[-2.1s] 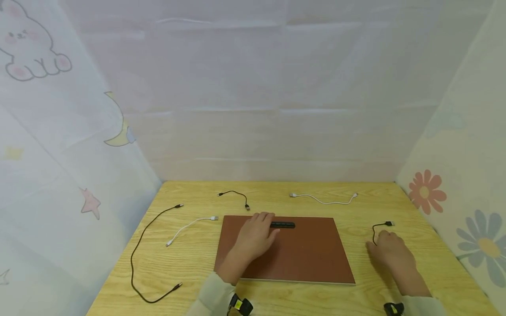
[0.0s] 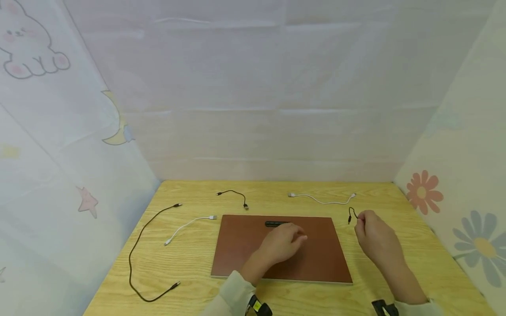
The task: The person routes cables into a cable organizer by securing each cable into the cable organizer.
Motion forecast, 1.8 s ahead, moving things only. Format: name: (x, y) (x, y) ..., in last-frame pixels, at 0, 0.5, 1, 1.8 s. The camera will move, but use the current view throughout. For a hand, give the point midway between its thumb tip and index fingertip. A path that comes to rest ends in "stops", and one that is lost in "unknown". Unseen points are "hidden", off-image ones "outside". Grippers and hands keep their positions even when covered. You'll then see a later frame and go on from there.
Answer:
short black USB cable: (357, 217) (340, 218) (321, 226) (303, 243)
left hand: (312, 239) (313, 234) (315, 231) (305, 219)
right hand: (368, 223) (350, 225) (330, 232) (317, 255)

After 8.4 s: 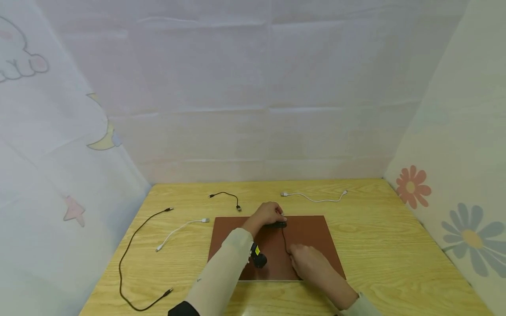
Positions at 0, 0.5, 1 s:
left hand: (290, 218) (291, 217) (287, 202)

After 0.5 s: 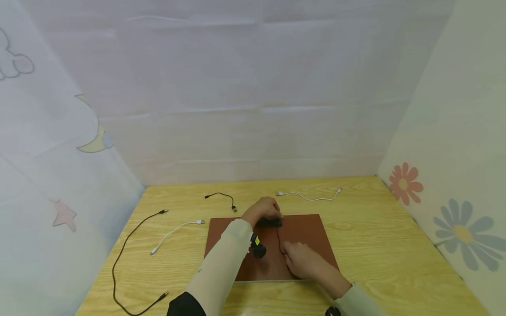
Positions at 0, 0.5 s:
left hand: (286, 217) (283, 201)

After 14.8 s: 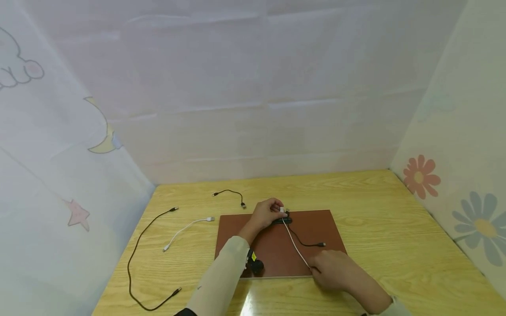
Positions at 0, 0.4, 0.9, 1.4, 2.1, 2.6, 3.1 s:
right hand: (320, 275) (324, 272) (325, 265) (325, 263) (319, 261) (322, 262) (322, 263)

